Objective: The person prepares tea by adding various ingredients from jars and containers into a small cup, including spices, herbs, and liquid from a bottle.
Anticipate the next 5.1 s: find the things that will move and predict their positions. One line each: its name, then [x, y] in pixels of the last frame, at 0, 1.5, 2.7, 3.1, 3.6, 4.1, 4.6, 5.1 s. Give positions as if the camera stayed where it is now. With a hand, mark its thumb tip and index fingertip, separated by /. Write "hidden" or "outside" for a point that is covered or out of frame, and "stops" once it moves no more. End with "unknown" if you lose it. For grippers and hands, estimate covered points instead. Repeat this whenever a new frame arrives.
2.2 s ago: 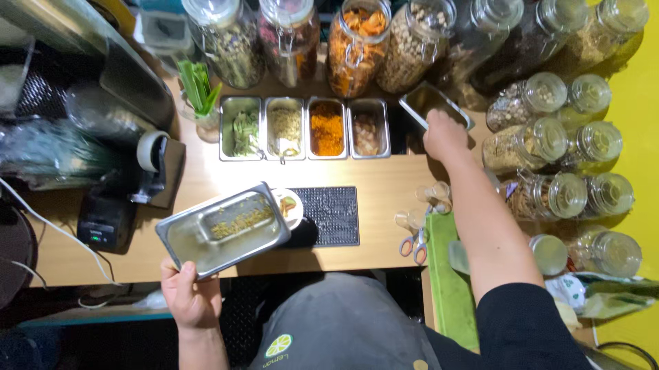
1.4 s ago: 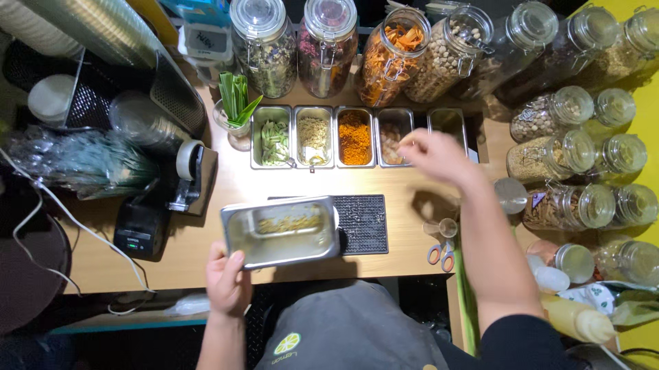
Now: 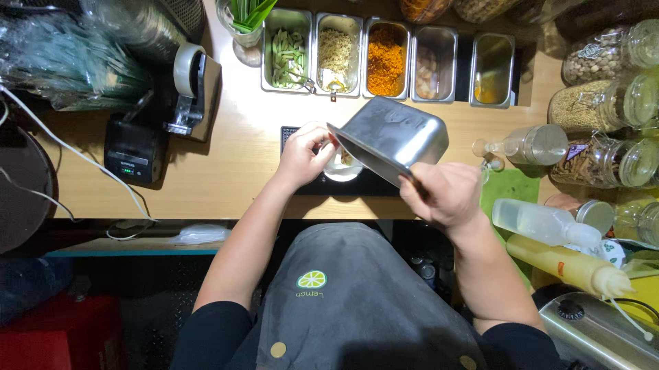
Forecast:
steel pan for chopped herb bits: [391, 141] [323, 179] [398, 139] [569, 52] [601, 47] [586, 46] [514, 81] [460, 122]
white drawstring tea bag: [341, 159] hidden [336, 163] [358, 154] stops
left hand: [333, 145]/[334, 142] [333, 142]/[326, 136] [332, 145]/[334, 141] [315, 138]/[318, 127] [308, 135]/[312, 132] [307, 132]/[311, 129] [309, 144]/[314, 143] [311, 146]/[315, 146]
right hand: [403, 176]/[414, 174] [376, 209]/[373, 210] [466, 143]/[477, 136] [607, 88]/[647, 67] [593, 71]/[613, 66] [572, 77]/[575, 73] [544, 98]/[541, 82] [481, 127]/[473, 118]

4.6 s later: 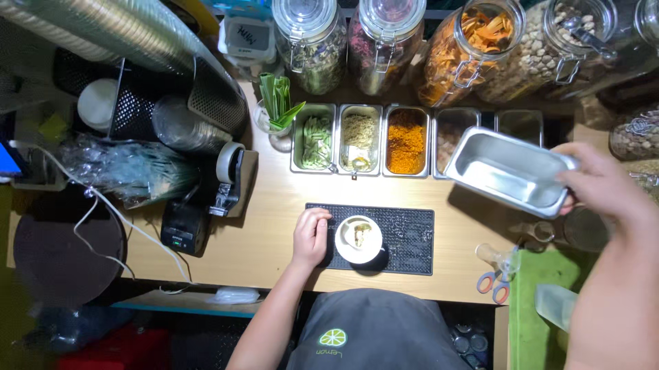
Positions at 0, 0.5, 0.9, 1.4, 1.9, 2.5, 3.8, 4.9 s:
steel pan for chopped herb bits: [511, 172] [459, 208] stops
steel pan with orange slices: [519, 128] [519, 128] [519, 128] [517, 152] [511, 148] [567, 151] [317, 286] [324, 271]
left hand: [323, 220]/[327, 218] [323, 222]/[328, 221] [321, 221]/[326, 220] [321, 221]/[325, 220] [319, 219]/[323, 217] [317, 219]/[321, 218] [295, 314]/[314, 269] [286, 293]/[323, 257]
right hand: [557, 177]/[554, 160] [492, 202]/[485, 192] [480, 198]/[487, 205] [512, 163]/[529, 156] [531, 163]/[537, 153] [615, 160]/[603, 132] [322, 316]/[315, 303] [331, 309]/[313, 298]

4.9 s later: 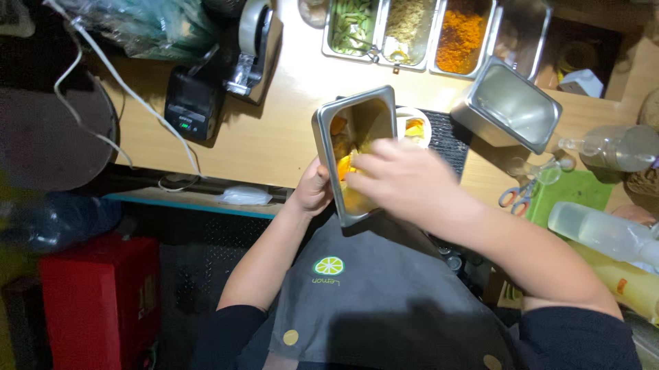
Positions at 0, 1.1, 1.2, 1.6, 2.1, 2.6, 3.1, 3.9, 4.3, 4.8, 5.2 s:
steel pan with orange slices: [357, 154] [347, 154] [349, 154] [365, 157] [357, 170] [350, 165] [327, 142] [295, 125] [291, 116] stops
left hand: [317, 171]/[352, 144] [312, 168]/[350, 148] [312, 169]/[351, 146] [323, 165]/[349, 150] [321, 172]/[344, 169] [315, 168]/[341, 163] [293, 145]/[310, 131] [268, 134]/[271, 122] [332, 154]/[334, 140] [398, 122]/[396, 117] [393, 122]/[392, 118]
right hand: [374, 184]/[355, 171] [415, 144]/[415, 135] [415, 145]/[413, 134] [353, 184]/[355, 180] [346, 193]/[349, 189] [347, 184]/[347, 182] [382, 168]/[372, 165] [334, 172]/[326, 168] [443, 138]/[440, 130] [427, 140]/[429, 132] [420, 122]/[424, 115]

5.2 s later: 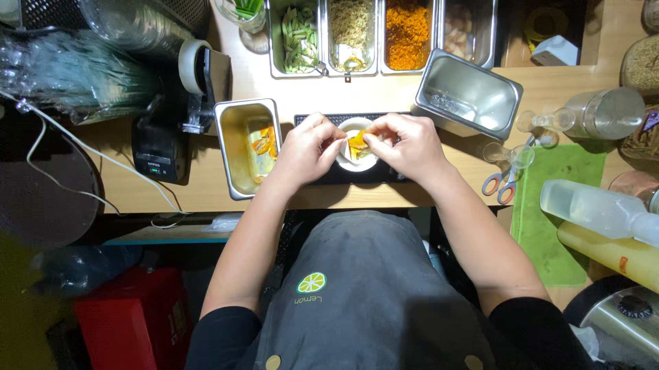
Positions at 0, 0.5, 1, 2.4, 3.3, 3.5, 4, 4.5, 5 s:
white drawstring tea bag: [356, 145] [354, 144] [350, 143] [357, 148] [364, 135] [369, 135] [364, 149] [361, 152] [357, 162]
left hand: [341, 142]/[341, 138] [340, 139]/[337, 137] [332, 135]/[327, 132] [357, 161]/[357, 152] [360, 151]/[363, 142] [358, 152]/[359, 142] [359, 150]/[358, 143] [358, 157]/[355, 153] [358, 155]/[362, 148]
right hand: [367, 138]/[370, 130] [354, 157]/[359, 150] [360, 166]/[365, 143] [376, 173]/[375, 175] [393, 203]/[391, 204] [392, 189]/[386, 189] [367, 152]/[371, 134] [376, 154]/[383, 144] [374, 160]/[368, 150]

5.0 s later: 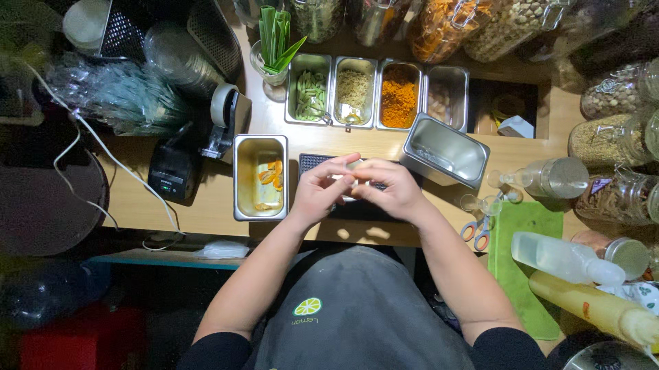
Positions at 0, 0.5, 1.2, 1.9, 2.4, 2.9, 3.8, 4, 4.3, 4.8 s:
left hand: [350, 179]/[353, 173] [354, 183]/[356, 181] [349, 172]/[348, 173] [325, 161]/[325, 155] [329, 167]/[331, 167] [350, 183]/[356, 173] [345, 175]/[344, 172] [347, 177]/[346, 173] [321, 154]/[321, 158] [308, 234]/[308, 221]
right hand: [363, 184]/[358, 176] [369, 163]/[362, 159] [365, 188]/[357, 180] [381, 182]/[382, 183] [352, 171]/[355, 164] [363, 179]/[354, 175] [361, 191]/[353, 183] [365, 186]/[360, 180] [369, 187]/[367, 193] [445, 178]/[444, 161]

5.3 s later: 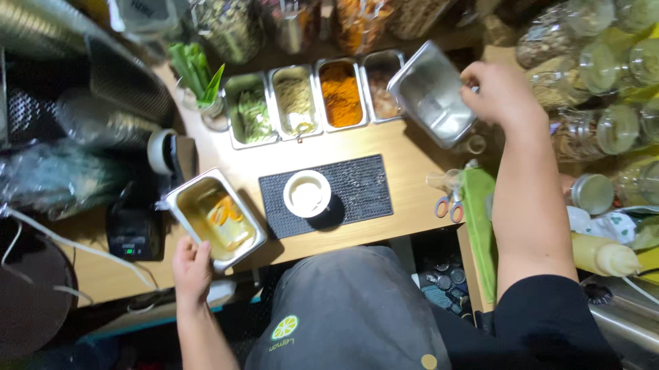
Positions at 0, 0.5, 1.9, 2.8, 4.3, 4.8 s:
steel pan for chopped herb bits: [435, 95] [440, 70] [481, 86] [481, 86] [472, 87] [469, 88]
steel pan with orange slices: [215, 220] [269, 195] [427, 95] [478, 70] [488, 69] [488, 69]
left hand: [205, 243]/[202, 240] [255, 227]/[252, 213] [352, 205]/[347, 172] [264, 231]/[254, 215] [254, 227]/[246, 212] [250, 228]/[243, 213]
right hand: [461, 94]/[464, 82] [461, 77]/[466, 71] [456, 93]/[449, 78] [498, 63]/[497, 59] [423, 98]/[417, 76] [422, 89]/[418, 68]

